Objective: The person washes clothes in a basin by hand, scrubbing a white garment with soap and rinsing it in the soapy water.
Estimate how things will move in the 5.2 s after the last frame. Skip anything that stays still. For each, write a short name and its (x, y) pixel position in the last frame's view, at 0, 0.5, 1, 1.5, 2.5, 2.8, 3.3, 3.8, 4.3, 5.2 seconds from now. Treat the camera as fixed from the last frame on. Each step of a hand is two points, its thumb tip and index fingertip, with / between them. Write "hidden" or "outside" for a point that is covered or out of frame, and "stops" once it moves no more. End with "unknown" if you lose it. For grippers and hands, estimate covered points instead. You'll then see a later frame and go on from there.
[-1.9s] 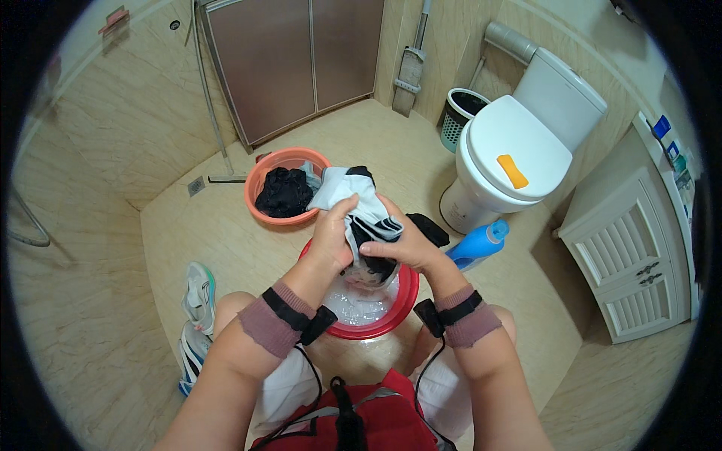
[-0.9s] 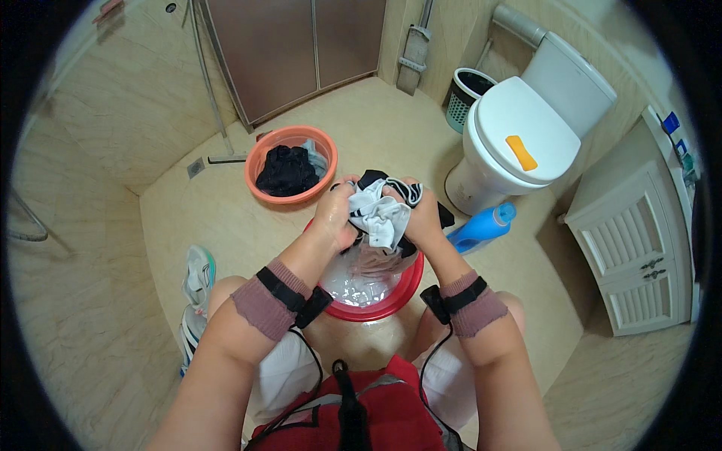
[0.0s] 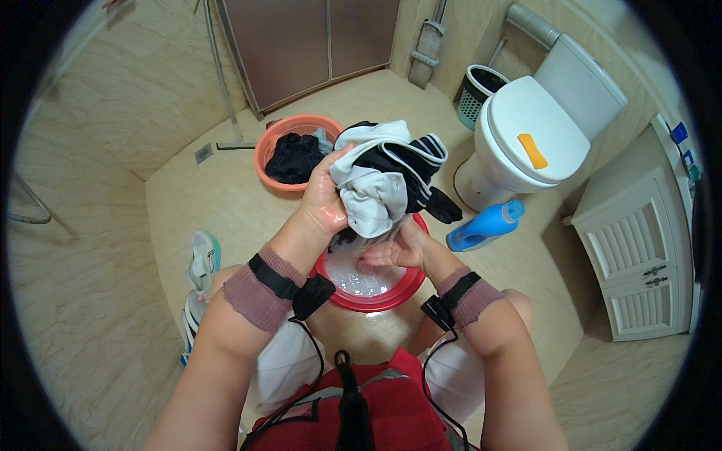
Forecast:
white and black garment: (381, 180) (375, 210) (384, 226) (369, 233) (373, 244) (374, 234) (361, 252) (378, 254) (369, 257) (368, 259)
left hand: (349, 144)/(373, 141) (339, 185)/(351, 184) (381, 220)/(378, 196) (384, 218)/(389, 204) (343, 183)/(345, 181) (367, 213)/(369, 202) (369, 286)/(379, 271) (364, 247)/(366, 237) (355, 256)/(352, 251) (367, 233)/(359, 230)
right hand: (393, 201)/(367, 231) (425, 181)/(410, 177) (407, 185)/(390, 188) (399, 189)/(384, 200) (390, 213)/(385, 209) (386, 205)/(377, 195) (374, 242)/(360, 249) (398, 242)/(403, 229) (382, 267)/(401, 235) (375, 244)/(376, 235)

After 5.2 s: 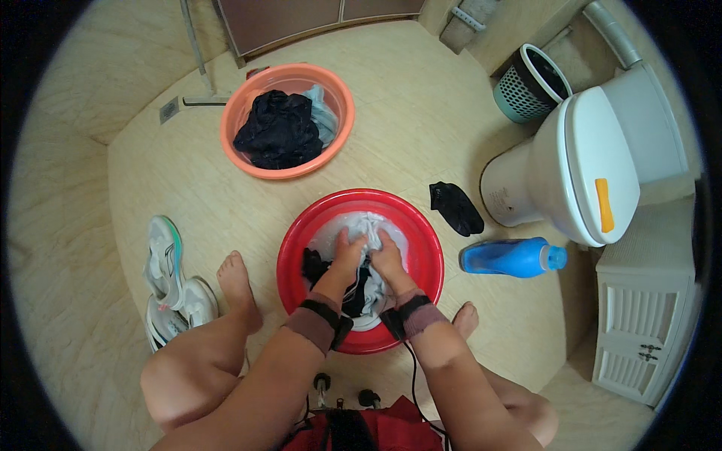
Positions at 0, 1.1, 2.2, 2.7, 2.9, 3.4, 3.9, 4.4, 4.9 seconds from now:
white and black garment: (361, 268) (361, 267) (362, 268) (340, 265) (360, 265) (363, 268) (346, 263) (362, 266) (344, 268)
left hand: (364, 236)/(353, 226) (349, 233)/(348, 229) (350, 238)/(345, 234) (334, 235)/(350, 235) (348, 235)/(360, 232) (350, 234)/(345, 229) (346, 240)/(356, 236) (350, 239)/(348, 231) (344, 241)/(351, 234)
right hand: (373, 251)/(374, 238) (374, 247)/(384, 240) (379, 252)/(390, 244) (327, 276)/(332, 260) (367, 233)/(377, 229) (382, 246)/(390, 236) (338, 264)/(343, 247) (383, 264)/(405, 251) (327, 284)/(330, 262)

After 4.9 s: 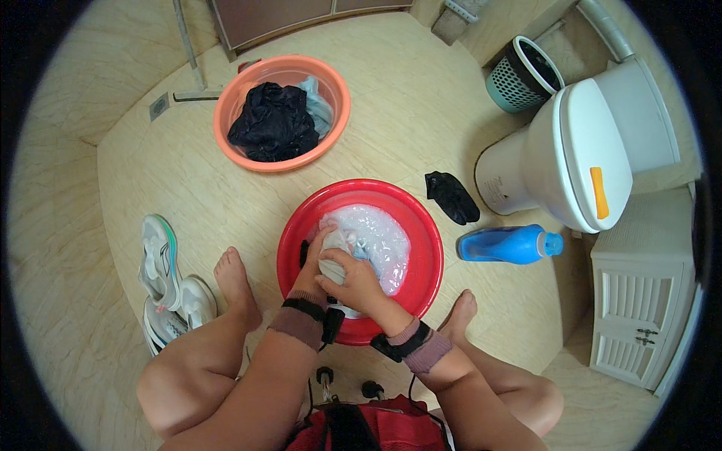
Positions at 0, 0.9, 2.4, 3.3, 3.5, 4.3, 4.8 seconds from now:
white and black garment: (340, 257) (351, 261) (339, 253) (348, 255) (342, 258) (354, 257) (350, 259)
right hand: (325, 274)/(326, 252) (357, 243)/(359, 225) (325, 260)/(330, 245) (342, 262)/(342, 242) (326, 277)/(327, 258) (366, 237)/(371, 219) (347, 235)/(354, 228)

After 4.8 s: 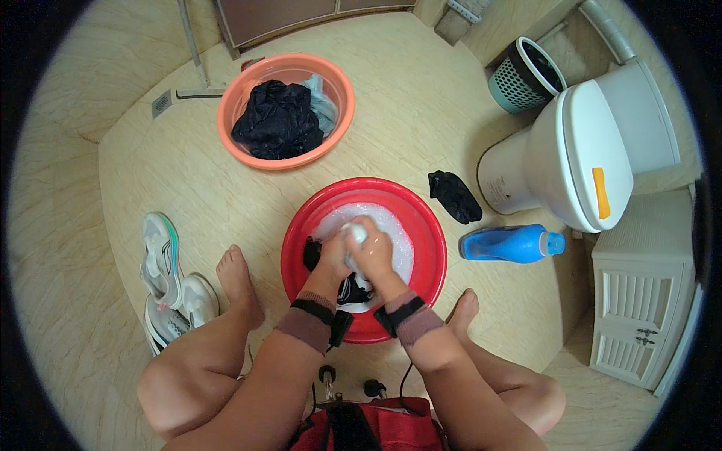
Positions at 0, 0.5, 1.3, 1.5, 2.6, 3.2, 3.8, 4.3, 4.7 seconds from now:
white and black garment: (352, 257) (359, 255) (366, 251) (365, 251) (370, 250) (342, 257) (357, 254) (365, 257) (347, 256)
left hand: (346, 227)/(354, 222) (351, 232)/(336, 224) (352, 221)/(350, 214) (349, 221)/(344, 216) (359, 231)/(347, 220) (332, 220)/(347, 221) (351, 223)/(363, 223) (352, 230)/(342, 223) (340, 220)/(353, 220)
right hand: (349, 233)/(356, 226) (382, 247)/(397, 232) (384, 221)/(398, 220) (376, 254)/(399, 246) (387, 245)/(403, 231) (334, 274)/(338, 257) (359, 228)/(370, 222) (381, 247)/(397, 248) (338, 274)/(338, 257)

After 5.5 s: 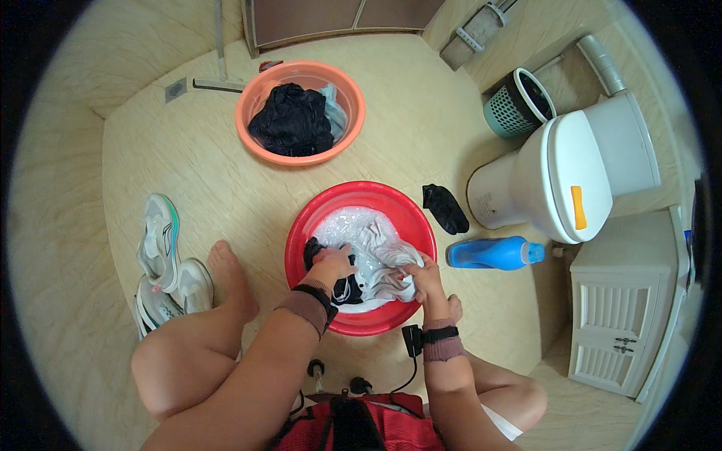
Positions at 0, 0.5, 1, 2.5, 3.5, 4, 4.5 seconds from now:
white and black garment: (372, 271) (379, 270) (368, 257) (353, 256) (348, 257) (357, 256) (359, 257)
left hand: (357, 270)/(345, 249) (355, 275)/(341, 257) (348, 240)/(348, 239) (345, 228)/(360, 228) (335, 217)/(354, 220) (349, 227)/(362, 226) (345, 219)/(340, 212)
right hand: (404, 268)/(407, 252) (410, 262)/(416, 244) (386, 258)/(382, 225) (346, 231)/(354, 229) (340, 259)/(342, 243) (354, 222)/(361, 220) (378, 225)/(388, 232)

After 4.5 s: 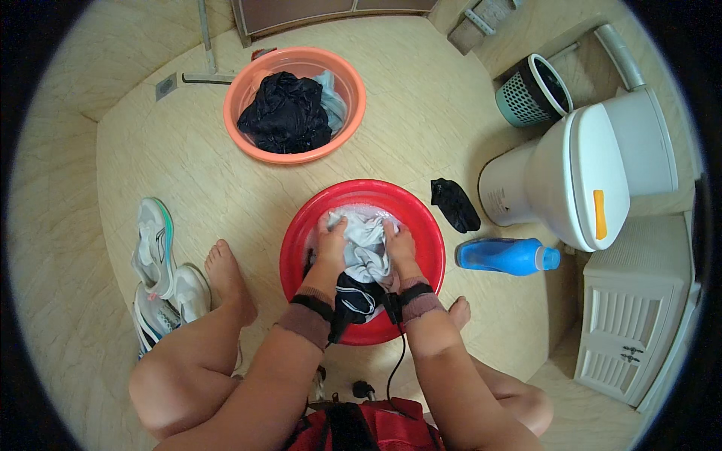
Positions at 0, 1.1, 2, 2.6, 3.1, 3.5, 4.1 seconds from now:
white and black garment: (361, 257) (345, 257) (354, 263) (341, 257) (360, 256) (355, 260) (341, 254)
left hand: (345, 219)/(341, 210) (341, 230)/(358, 229) (339, 220)/(350, 220) (346, 229)/(360, 229) (342, 221)/(337, 216) (340, 220)/(352, 219) (341, 231)/(353, 230)
right hand: (382, 223)/(393, 229) (339, 239)/(351, 236) (357, 242)/(362, 230) (344, 242)/(353, 237) (381, 239)/(399, 243) (358, 236)/(365, 229) (335, 243)/(347, 239)

